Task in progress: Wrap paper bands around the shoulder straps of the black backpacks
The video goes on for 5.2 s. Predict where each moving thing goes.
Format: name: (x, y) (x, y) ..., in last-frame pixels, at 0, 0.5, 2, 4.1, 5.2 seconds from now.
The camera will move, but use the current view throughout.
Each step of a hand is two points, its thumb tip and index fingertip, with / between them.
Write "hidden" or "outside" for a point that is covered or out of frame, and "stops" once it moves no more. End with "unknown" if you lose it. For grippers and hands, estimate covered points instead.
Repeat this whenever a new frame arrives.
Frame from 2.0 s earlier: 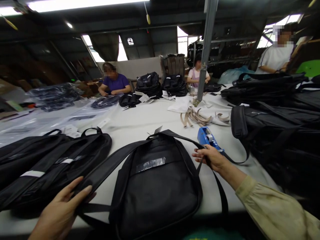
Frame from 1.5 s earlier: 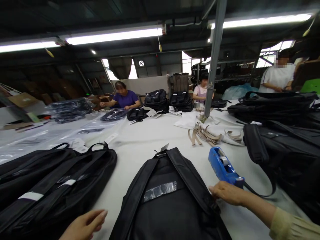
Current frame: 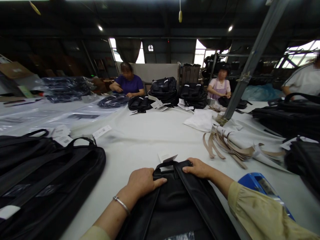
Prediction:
black backpack: (176, 213) (178, 214) (176, 235) outside outside
left hand: (165, 179)/(153, 179) (158, 189)/(154, 181) (172, 192)/(173, 176) outside outside
right hand: (184, 170)/(185, 168) (188, 181)/(186, 176) (174, 197)/(171, 176) outside outside

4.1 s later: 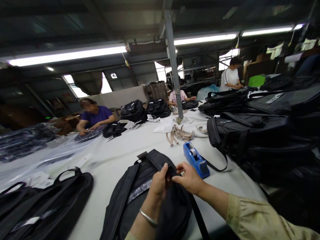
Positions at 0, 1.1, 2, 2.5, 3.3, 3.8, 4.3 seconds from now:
black backpack: (146, 200) (147, 198) (152, 207) (150, 202) (147, 203) (149, 204) (151, 208)
left hand: (168, 164)/(170, 173) (165, 166)/(172, 173) (166, 177)/(173, 178) (165, 179)/(173, 178) (163, 170)/(168, 170) (153, 154)/(162, 155) (152, 147)/(154, 147)
right hand: (174, 179)/(176, 172) (173, 171)/(173, 174) unknown

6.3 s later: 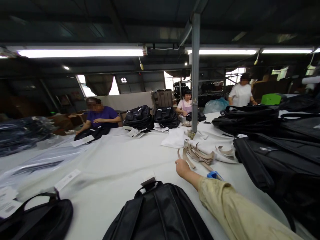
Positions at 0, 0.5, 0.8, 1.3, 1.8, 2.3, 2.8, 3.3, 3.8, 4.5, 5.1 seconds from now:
black backpack: (158, 220) (158, 220) (158, 220) outside outside outside outside outside outside outside outside
paper band: hidden hidden (184, 162) outside outside outside outside outside outside outside outside
right hand: (178, 165)/(176, 164) (179, 157)/(176, 159) (186, 157)/(183, 159) outside outside outside outside outside outside outside outside

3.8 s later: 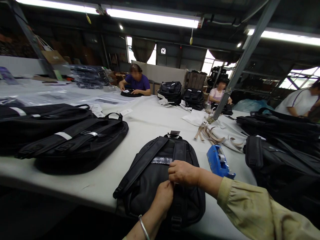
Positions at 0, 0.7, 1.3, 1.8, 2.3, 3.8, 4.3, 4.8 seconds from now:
black backpack: (164, 180) (159, 178) (155, 178) (156, 173) (157, 169) (158, 181) stops
piece of clear tape: hidden hidden hidden hidden (231, 177) (185, 180) (186, 178) (185, 181)
right hand: (170, 182)/(173, 183) (178, 185)/(172, 182) (217, 179)/(212, 172) unknown

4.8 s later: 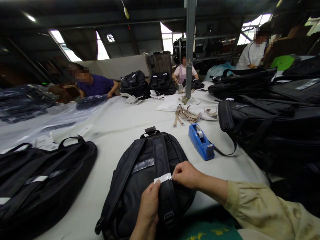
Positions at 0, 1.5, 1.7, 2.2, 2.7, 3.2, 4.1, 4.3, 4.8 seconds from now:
black backpack: (150, 183) (149, 182) (149, 181) (150, 182) (153, 182) (152, 183) (160, 181) (160, 179) (160, 178)
paper band: (163, 178) (160, 179) (160, 179) (158, 180) (173, 158) stops
piece of clear tape: (169, 177) (166, 177) (165, 177) (161, 179) hidden hidden hidden hidden hidden
left hand: (161, 180)/(164, 181) (161, 181)/(163, 181) (160, 181)/(161, 182) (160, 180)/(163, 178) (124, 195)/(124, 191) (103, 187)/(106, 186) (140, 161)/(141, 160) (137, 161)/(137, 160) (134, 162)/(135, 162)
right hand: (175, 178)/(174, 180) (171, 182)/(170, 181) (173, 175)/(173, 178) (160, 177)/(167, 181) (183, 173)/(185, 166) (189, 175)/(185, 165) (146, 182)/(151, 186) (144, 184)/(148, 185) (142, 181)/(145, 184)

